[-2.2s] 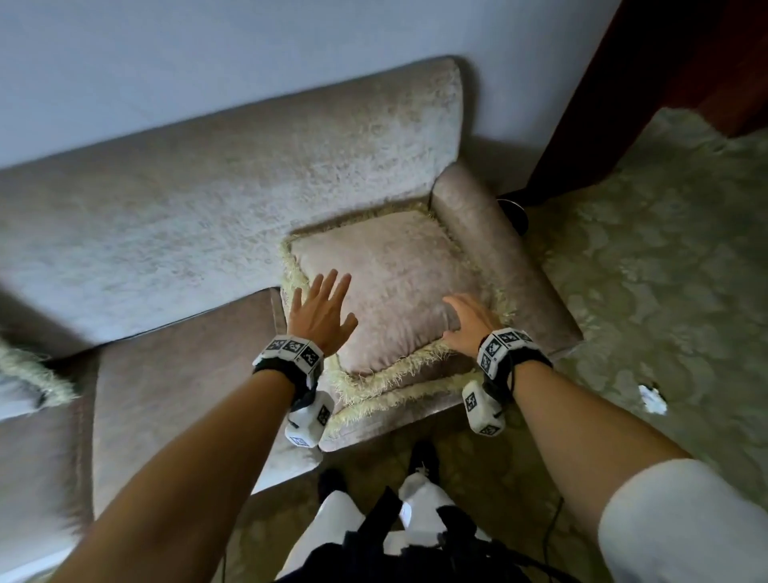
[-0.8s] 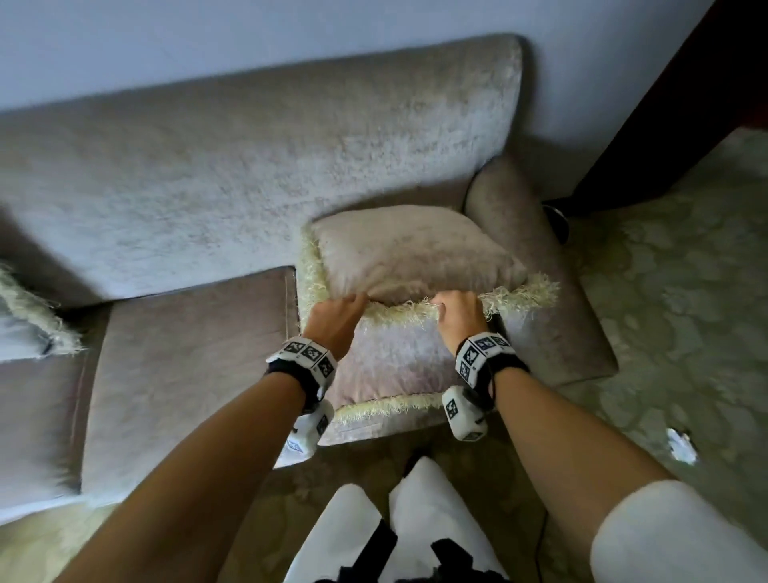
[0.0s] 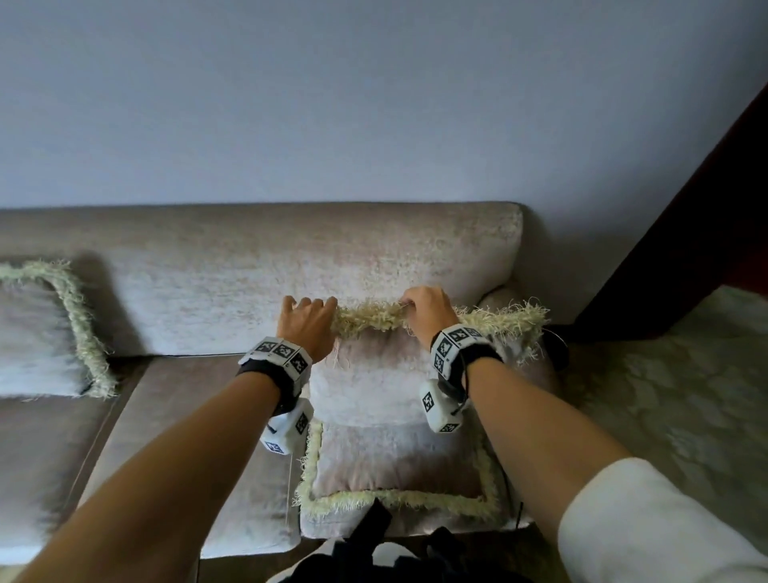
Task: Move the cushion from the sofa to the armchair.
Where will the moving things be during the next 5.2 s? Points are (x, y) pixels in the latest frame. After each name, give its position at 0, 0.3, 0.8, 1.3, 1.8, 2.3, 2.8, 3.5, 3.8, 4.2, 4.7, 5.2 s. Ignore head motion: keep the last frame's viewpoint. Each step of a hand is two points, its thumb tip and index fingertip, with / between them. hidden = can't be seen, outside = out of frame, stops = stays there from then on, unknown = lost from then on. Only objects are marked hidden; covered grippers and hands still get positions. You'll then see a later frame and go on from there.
beige fringed cushion: (396, 361) (394, 354) (394, 355) (381, 366) (346, 382) (158, 401) (80, 372) (128, 327) (143, 320) (161, 309) (166, 298) (182, 301)
left hand: (332, 326)/(329, 307) (372, 339)/(367, 304) (357, 342)/(352, 320) (342, 351)/(339, 345) (294, 357)/(293, 353) (99, 358)/(103, 356) (10, 343)/(17, 340) (71, 303)/(78, 301) (88, 302)/(99, 299) (118, 294)/(133, 274) (147, 312)/(151, 289) (175, 325)/(184, 303)
right hand: (416, 310)/(401, 306) (409, 298)/(401, 295) (430, 331)/(438, 313) (416, 345)/(426, 340) (405, 344)/(394, 330) (230, 342)/(223, 336) (147, 316)/(136, 303) (181, 301)/(177, 289) (196, 302)/(191, 293) (201, 286)/(206, 273) (173, 305)/(194, 288) (180, 310)/(191, 294)

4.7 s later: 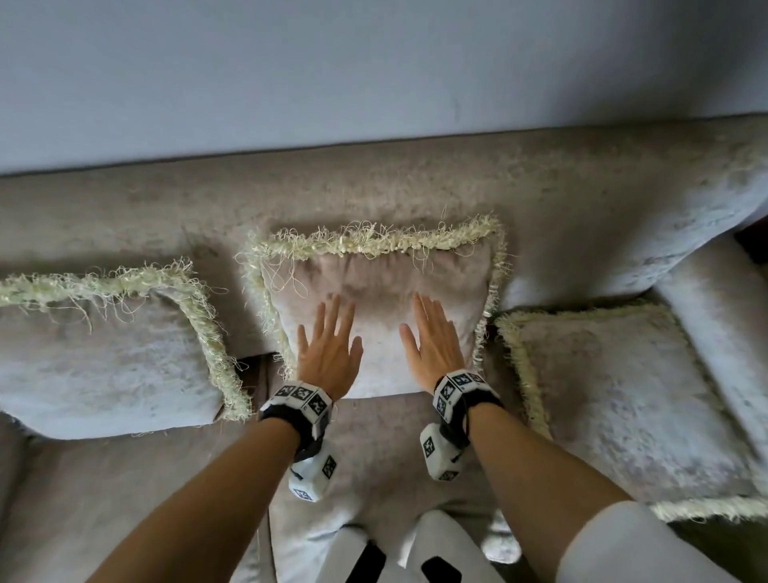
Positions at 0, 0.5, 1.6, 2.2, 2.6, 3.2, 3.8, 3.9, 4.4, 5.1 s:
left hand: (361, 339)/(352, 301) (374, 343)/(381, 309) (339, 394)/(342, 359) (409, 381)/(408, 332) (472, 400)/(469, 356) (570, 449)/(577, 388) (750, 460)/(751, 394) outside outside/(761, 384) (749, 430)/(730, 392)
right hand: (403, 326)/(415, 293) (387, 324)/(389, 295) (480, 343)/(484, 333) (589, 338)/(581, 319) (686, 391)/(675, 375) outside outside outside outside outside

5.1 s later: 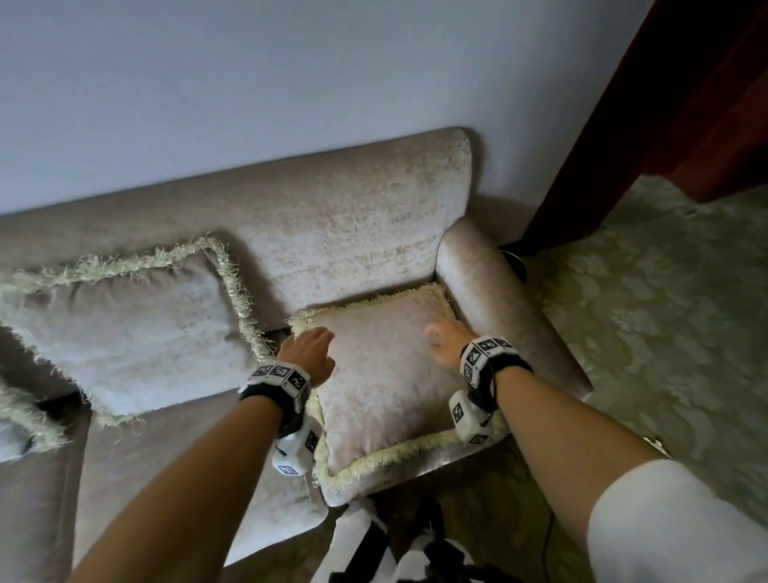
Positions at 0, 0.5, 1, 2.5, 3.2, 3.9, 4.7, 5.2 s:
beige fringed cushion: (390, 379) (390, 379) (391, 371) (400, 367) (387, 345) (361, 289) (370, 267) (370, 265)
left hand: (329, 356)/(332, 332) (347, 462)/(347, 428) (377, 474)/(374, 438) (318, 353)/(325, 348) (303, 299)/(310, 303) (282, 263)/(291, 262) (326, 254)/(316, 233) (365, 256)/(361, 229)
right hand: (432, 344)/(425, 345) (428, 429)/(423, 409) (403, 471)/(401, 431) (438, 327)/(427, 316) (437, 266)/(431, 275) (407, 227)/(397, 234) (381, 251)/(381, 230) (370, 240)/(365, 223)

